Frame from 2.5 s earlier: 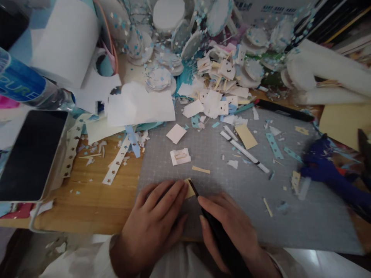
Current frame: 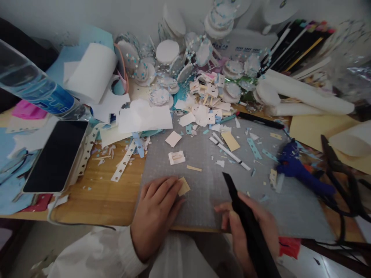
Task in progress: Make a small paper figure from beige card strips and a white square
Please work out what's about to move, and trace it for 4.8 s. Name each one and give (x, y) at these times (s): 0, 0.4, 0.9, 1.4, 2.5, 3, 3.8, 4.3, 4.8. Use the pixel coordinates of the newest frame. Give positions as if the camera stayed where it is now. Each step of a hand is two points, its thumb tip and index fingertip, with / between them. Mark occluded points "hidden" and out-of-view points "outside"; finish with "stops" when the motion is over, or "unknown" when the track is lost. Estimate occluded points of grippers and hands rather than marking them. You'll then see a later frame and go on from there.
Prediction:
black craft knife: (226, 228) (234, 229) (229, 229) (232, 218) (252, 230) (207, 227) (206, 228) (204, 228) (203, 233)
small beige card: (183, 187) (182, 187) (186, 202) (184, 208) (181, 188) stops
thin beige card strip: hidden hidden hidden (192, 194) (194, 173) stops
left hand: (181, 197)/(184, 183) (178, 190)/(183, 182) (189, 198)/(181, 186) (186, 202)/(178, 190) (176, 205)/(183, 191) (176, 201)/(184, 189) (175, 198)/(184, 188) stops

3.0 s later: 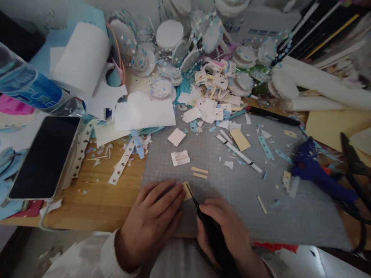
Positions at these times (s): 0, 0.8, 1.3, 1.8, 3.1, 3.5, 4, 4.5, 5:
black craft knife: (216, 238) (215, 239) (212, 240) (211, 245) (264, 252) (238, 242) (223, 236) (223, 236) (239, 243)
small beige card: (185, 192) (185, 192) (185, 192) (185, 192) (185, 192) (186, 194) (182, 190) (183, 194) (186, 211)
left hand: (180, 207)/(189, 194) (178, 204)/(189, 193) (179, 204)/(189, 192) (178, 203)/(188, 191) (183, 203)/(190, 192) (185, 199)/(190, 186) (180, 195)/(184, 182) (178, 195)/(186, 188) (190, 211)/(190, 192)
right hand: (201, 218)/(197, 209) (203, 215)/(194, 210) (204, 212)/(192, 212) (203, 215)/(194, 220) (239, 227)/(243, 208) (215, 207)/(215, 194) (201, 203)/(203, 189) (201, 204)/(201, 192) (204, 206)/(213, 193)

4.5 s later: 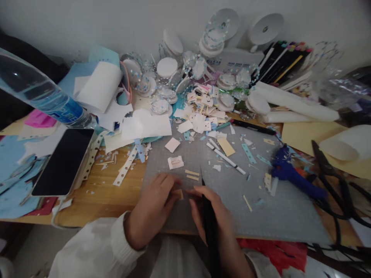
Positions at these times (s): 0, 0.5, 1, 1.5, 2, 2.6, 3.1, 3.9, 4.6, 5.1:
black craft knife: (210, 226) (220, 226) (224, 222) (261, 223) (228, 235) (211, 223) (208, 226) (223, 216) stops
small beige card: (178, 194) (179, 205) (179, 200) (183, 192) stops
thin beige card strip: hidden (188, 200) (192, 181) stops
left hand: (174, 195)/(180, 188) (182, 203)/(183, 188) (176, 199)/(178, 192) (175, 206)/(183, 192) (178, 213)/(185, 194) (177, 211)/(184, 194) stops
right hand: (193, 201)/(193, 189) (194, 200)/(200, 187) (206, 184)/(208, 171) (235, 194)/(234, 177) (209, 217)/(208, 206) (196, 212)/(191, 200) (198, 211)/(187, 200) (207, 202)/(206, 189) (208, 198)/(206, 186) (207, 201)/(203, 189)

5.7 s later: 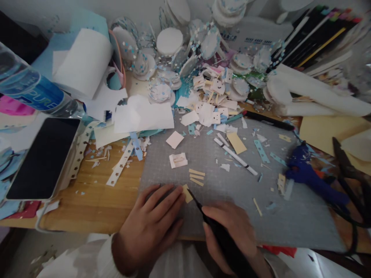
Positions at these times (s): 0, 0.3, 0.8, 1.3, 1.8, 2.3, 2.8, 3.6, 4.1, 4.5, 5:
black craft knife: (225, 239) (218, 240) (217, 240) (213, 243) (213, 244) (216, 252) (239, 239) (290, 212) (207, 119) (213, 106) (214, 111)
thin beige card strip: hidden hidden hidden hidden hidden (189, 193) (187, 198) (182, 208) stops
left hand: (180, 215)/(189, 198) (179, 214)/(189, 198) (179, 215)/(189, 198) (178, 213)/(187, 197) (178, 211)/(187, 197) (178, 212)/(187, 197) (177, 217)/(186, 199) (179, 214)/(182, 208) (181, 217)/(181, 210) (173, 201)/(175, 196) (171, 179)/(177, 166)
right hand: (209, 221)/(204, 210) (203, 218)/(194, 207) (202, 217)/(192, 206) (197, 215)/(187, 209) (200, 220)/(192, 216) (205, 228)/(196, 225) unknown

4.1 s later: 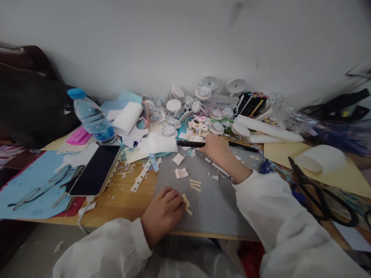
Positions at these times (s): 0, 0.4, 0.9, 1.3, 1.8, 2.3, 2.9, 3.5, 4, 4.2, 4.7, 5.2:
black craft knife: (200, 144) (203, 137) stops
small beige card: (185, 200) (185, 200) (185, 200) (185, 200) (179, 197) (172, 186) (169, 178) (167, 171) stops
thin beige card strip: (195, 181) (195, 181) (195, 181) (195, 181) (195, 181) (195, 181) (195, 181) (195, 181) (195, 181) (195, 181) (197, 169) (198, 169)
thin beige card strip: (195, 185) (195, 185) (195, 185) (195, 185) (195, 185) (195, 185) (195, 185) (195, 185) (195, 185) (195, 185) (197, 173) (197, 172)
thin beige card strip: (188, 211) (188, 211) (188, 211) (188, 211) (188, 211) (179, 205) (191, 232) (203, 193) (179, 180) (177, 180) (181, 181) (185, 182)
white square with beige markings: (181, 173) (181, 173) (181, 173) (181, 173) (181, 173) (181, 173) (184, 172) (192, 196) (193, 191) (191, 195) (192, 194) (193, 192)
left hand: (187, 209)/(187, 207) (180, 198)/(182, 196) (179, 182)/(182, 174) (178, 189)/(184, 182) (175, 205)/(182, 194) (167, 197)/(175, 185) (183, 177)/(186, 168) (194, 204)/(195, 191) (184, 178)/(186, 187) (182, 178)/(179, 183) (190, 210)/(195, 209) (186, 183)/(187, 185)
right hand: (201, 146)/(207, 142) (205, 140)/(212, 135) (181, 162)/(177, 159) (202, 164)/(194, 162) (195, 231)/(188, 215) (185, 233)/(182, 206) (203, 236)/(194, 238) (210, 196)/(213, 197) (204, 206)/(198, 201) (201, 208)/(193, 202) (202, 196)/(196, 186) (275, 186)/(276, 177)

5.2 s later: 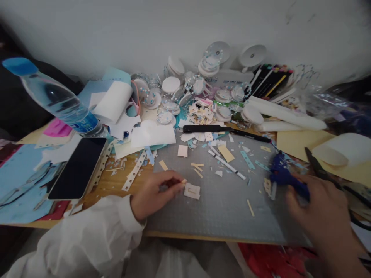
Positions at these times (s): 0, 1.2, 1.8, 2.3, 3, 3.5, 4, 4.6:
thin beige card strip: (183, 182) (178, 172) (181, 156) (180, 155) (180, 156) (182, 157) (194, 168) (196, 169)
blue hot glue gun: (288, 175) (304, 128) (231, 165) (230, 167) (229, 168) (232, 165) (240, 155) (249, 143)
left hand: (184, 185)/(185, 187) (183, 177)/(183, 176) (183, 176)/(183, 174) (184, 177)/(188, 174) (185, 176)/(188, 176) (183, 176)/(186, 174) (179, 187)/(190, 185) (180, 186)/(188, 187)
right hand: (289, 186)/(291, 174) (264, 143)/(275, 148) (222, 171)/(227, 167) (221, 172)/(224, 169) (221, 172)/(224, 169) (223, 170)/(227, 168) unknown

